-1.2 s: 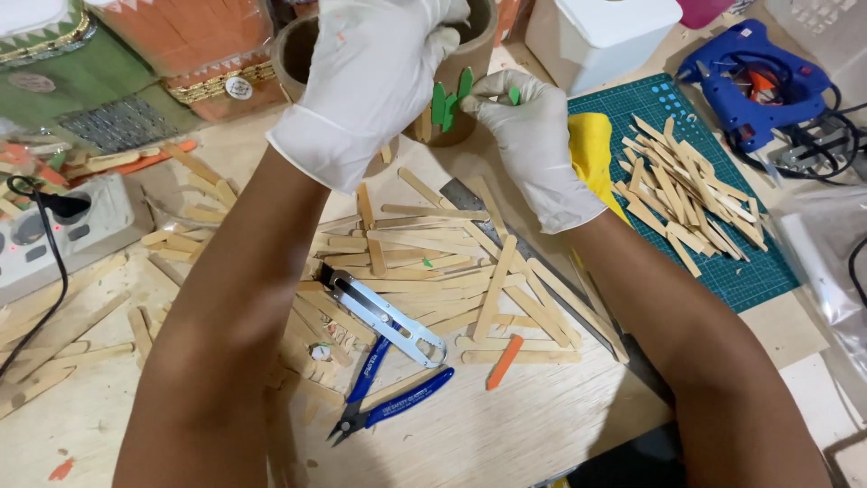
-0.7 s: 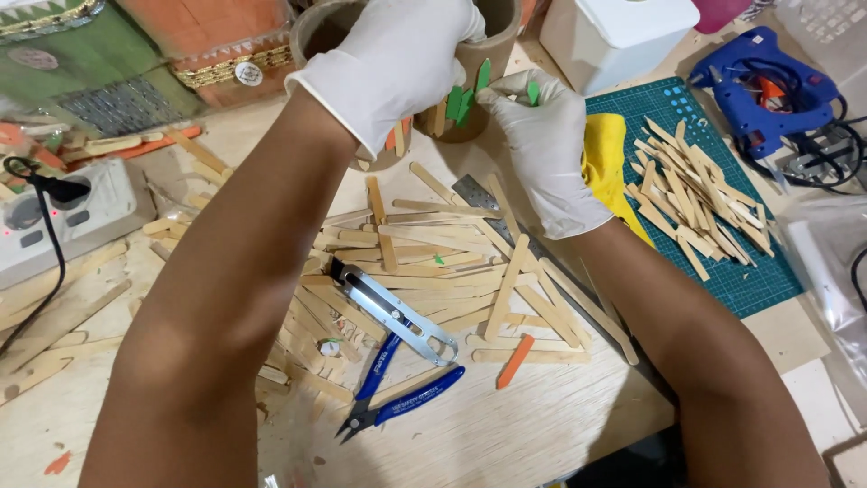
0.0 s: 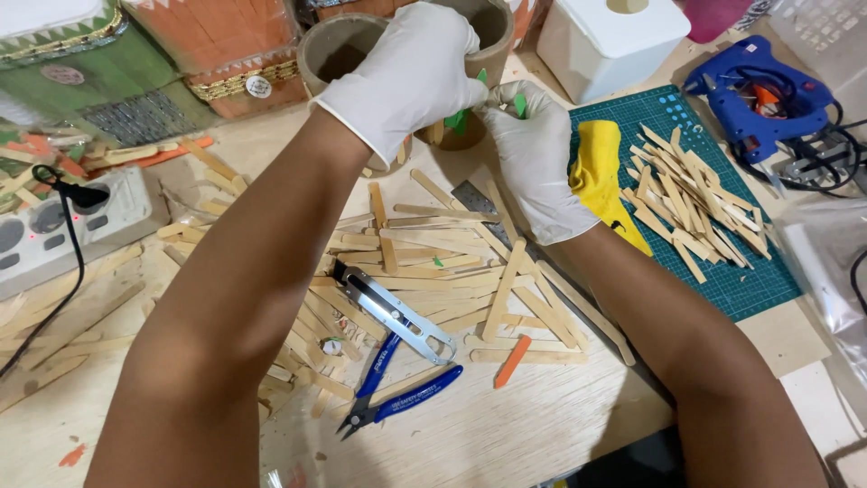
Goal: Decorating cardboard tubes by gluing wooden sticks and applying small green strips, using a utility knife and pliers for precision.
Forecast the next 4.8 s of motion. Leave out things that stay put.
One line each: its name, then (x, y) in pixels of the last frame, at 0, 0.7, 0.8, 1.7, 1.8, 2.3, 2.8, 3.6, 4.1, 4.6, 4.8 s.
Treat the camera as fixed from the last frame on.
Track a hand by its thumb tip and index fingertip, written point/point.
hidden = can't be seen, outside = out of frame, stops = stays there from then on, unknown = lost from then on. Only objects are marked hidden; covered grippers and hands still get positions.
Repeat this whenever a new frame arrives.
small green strip: (520, 104) (521, 107) (521, 109) (520, 109) (522, 105) (533, 86) (549, 70) (509, 88) (507, 84) (494, 82) (494, 79)
pointed green strip: (481, 81) (479, 90) (480, 91) (467, 117) stops
left hand: (481, 92)/(450, 81) (425, 91)/(449, 73) (426, 89)/(449, 76) (468, 89)/(445, 76) (469, 90)/(446, 80) (463, 88)/(441, 76) (468, 89)/(446, 76) (466, 89)/(444, 72) (474, 90)/(452, 79) stops
right hand: (480, 104)/(483, 101) (487, 109)/(484, 106) (488, 111)/(484, 108) (488, 115)/(492, 108) (505, 109)/(506, 96) (526, 112)/(514, 92) (541, 75)/(522, 75) (516, 96)/(514, 83) (505, 89)/(511, 81) (497, 87)/(498, 81) (493, 86)/(500, 76)

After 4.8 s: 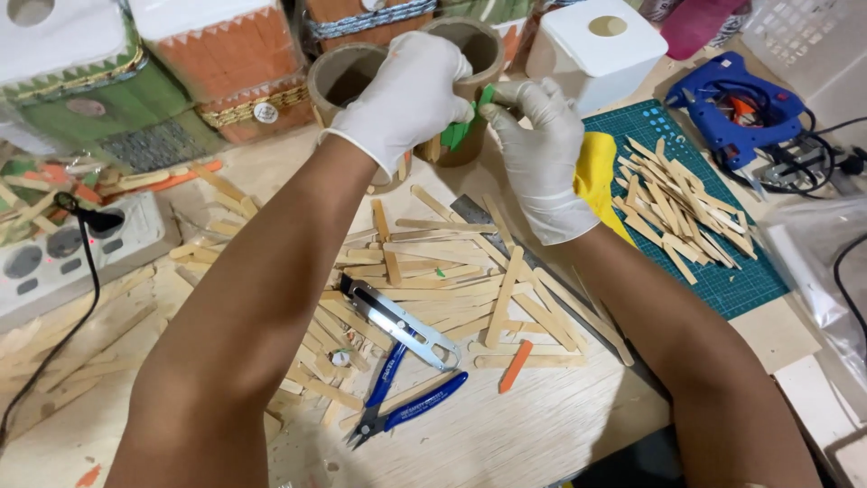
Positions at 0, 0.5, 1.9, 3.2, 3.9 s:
small green strip: (485, 99) (487, 101) (474, 112) (467, 140) (461, 138)
left hand: (466, 114)/(439, 98) (469, 118)/(469, 86) (459, 114)/(464, 89) (481, 51)/(428, 87) (480, 88)/(440, 109)
right hand: (485, 105)/(491, 96) (479, 105)/(494, 90) (478, 125)/(482, 118) (473, 150)/(474, 156) (472, 150)/(474, 151)

